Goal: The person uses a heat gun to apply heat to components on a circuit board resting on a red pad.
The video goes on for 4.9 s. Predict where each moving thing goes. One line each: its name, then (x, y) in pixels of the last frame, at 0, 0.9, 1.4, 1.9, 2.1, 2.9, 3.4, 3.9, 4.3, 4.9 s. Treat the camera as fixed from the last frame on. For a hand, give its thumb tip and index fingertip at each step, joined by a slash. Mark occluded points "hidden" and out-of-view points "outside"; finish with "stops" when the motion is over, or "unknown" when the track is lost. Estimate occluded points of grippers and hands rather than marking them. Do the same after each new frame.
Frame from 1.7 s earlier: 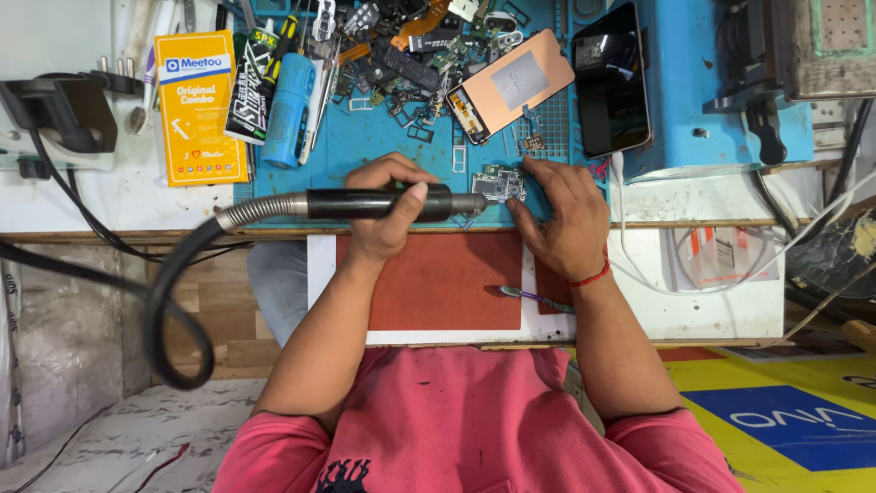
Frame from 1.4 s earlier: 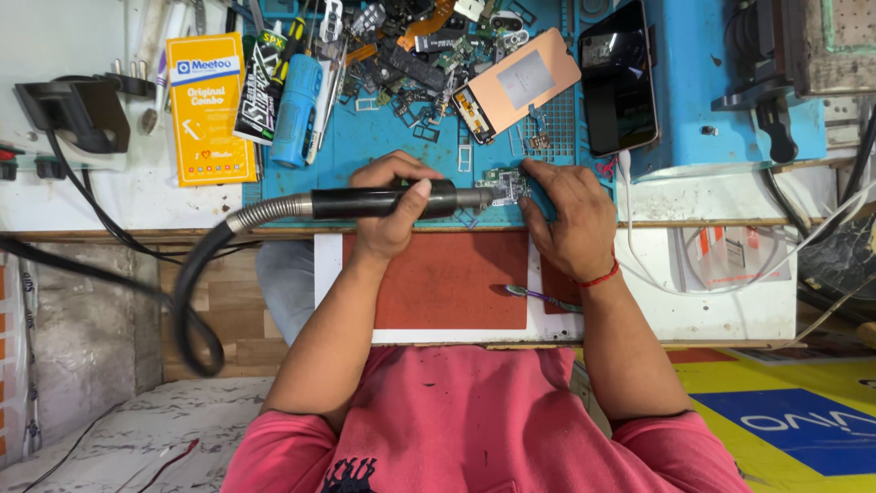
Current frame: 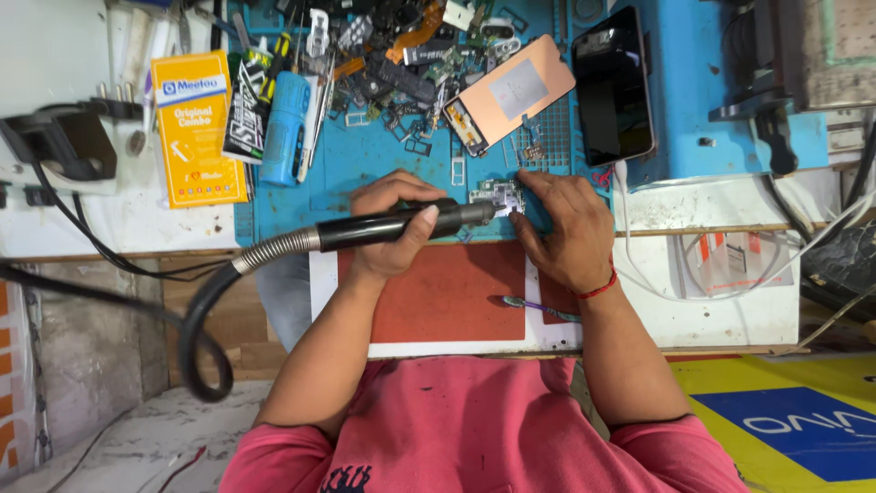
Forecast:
black heat gun with hose: (394, 225) (388, 217) (395, 216) (388, 209) (383, 208) (382, 207) (374, 204) (389, 215) (368, 208) (377, 211)
left hand: (428, 203)/(427, 191) (431, 202)/(429, 186) (436, 201)/(435, 190) (426, 190)/(425, 174) (422, 191)/(424, 180) (416, 185)/(418, 178) (413, 182)/(417, 177) (427, 198)/(424, 189) (409, 189)/(413, 180) (415, 192)/(418, 183)

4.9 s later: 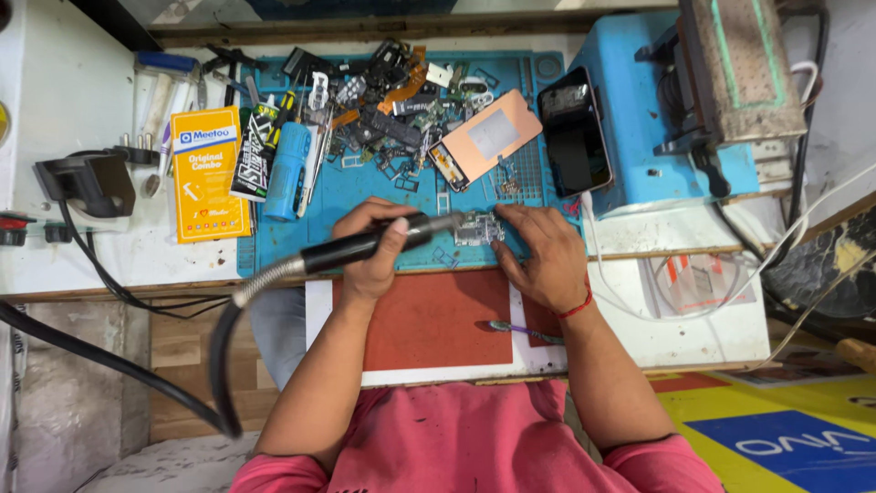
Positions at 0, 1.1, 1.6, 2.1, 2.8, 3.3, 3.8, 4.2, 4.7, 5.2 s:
black heat gun with hose: (371, 242) (381, 242) (375, 241) (368, 246) (387, 254) (382, 252) (384, 252) (380, 245) (383, 250) (391, 255)
left hand: (405, 224)/(408, 216) (418, 224)/(415, 212) (411, 223)/(412, 212) (401, 224)/(403, 219) (421, 239)/(418, 231) (414, 234)/(414, 228) (415, 232)/(414, 226) (417, 231)/(416, 226) (421, 236)/(419, 227) (425, 239)/(421, 230)
right hand: (496, 244)/(500, 207) (497, 242)/(501, 204) (498, 243)/(501, 205) (498, 241)/(508, 199) (500, 253)/(487, 224) (506, 251)/(500, 210) stops

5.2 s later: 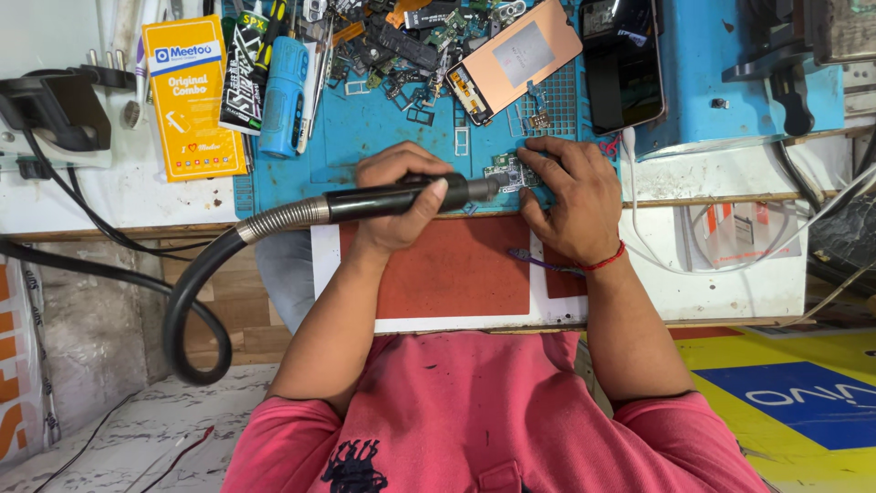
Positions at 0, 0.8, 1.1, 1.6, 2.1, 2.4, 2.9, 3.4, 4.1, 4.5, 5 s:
black heat gun with hose: (402, 199) (393, 195) (395, 193) (393, 190) (391, 192) (391, 193) (392, 192) (396, 190) (388, 180) (386, 188) (378, 180)
left hand: (441, 181)/(437, 171) (432, 177)/(430, 168) (435, 176)/(433, 167) (432, 164)/(427, 157) (430, 169)/(426, 159) (432, 171)/(429, 162) (432, 167)/(426, 157) (437, 170)/(431, 159) (429, 170)/(430, 163) (426, 169)/(426, 164) (415, 161)/(415, 159)

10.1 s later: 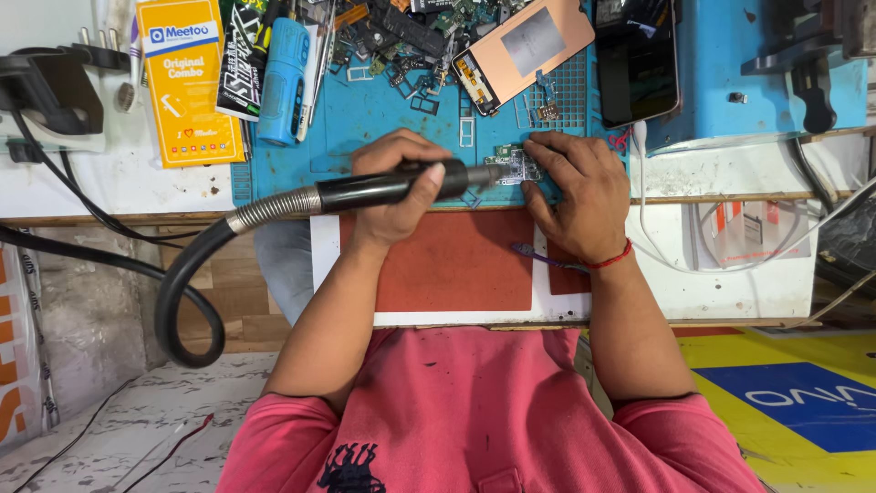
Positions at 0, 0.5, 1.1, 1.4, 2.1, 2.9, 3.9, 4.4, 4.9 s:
right hand: (528, 184)/(530, 145) (528, 186)/(529, 146) (529, 187)/(530, 147) (529, 187)/(542, 129) (523, 185)/(557, 115) (527, 185)/(539, 143) (546, 178)/(540, 138) (545, 179)/(538, 138) (543, 179)/(531, 143)

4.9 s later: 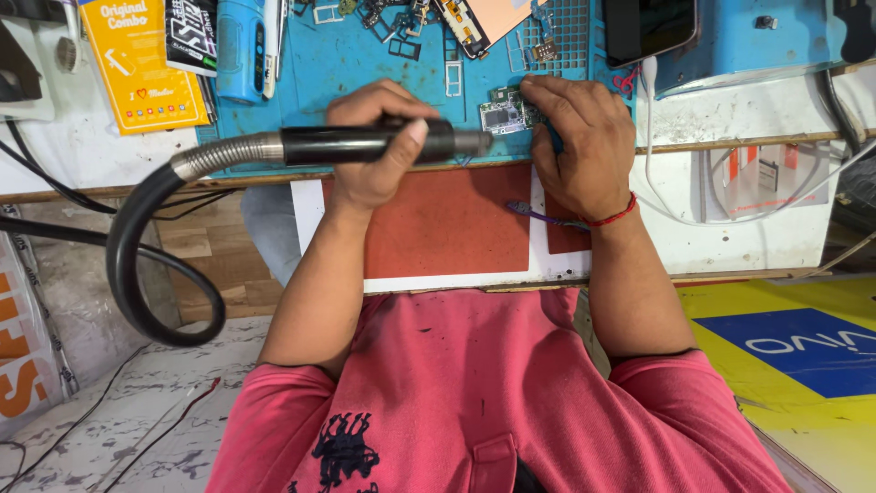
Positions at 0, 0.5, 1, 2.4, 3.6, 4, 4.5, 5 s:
left hand: (420, 125)/(420, 115) (419, 130)/(414, 117) (398, 123)/(397, 111) (407, 126)/(407, 114) (411, 127)/(408, 114) (418, 133)/(415, 120) (420, 133)/(420, 123) (418, 131)/(415, 118)
right hand: (543, 129)/(528, 87) (543, 128)/(528, 88) (545, 132)/(533, 85) (520, 137)/(533, 83) (522, 138)/(534, 84) (522, 139)/(534, 85) (524, 133)/(542, 76) (525, 138)/(536, 83)

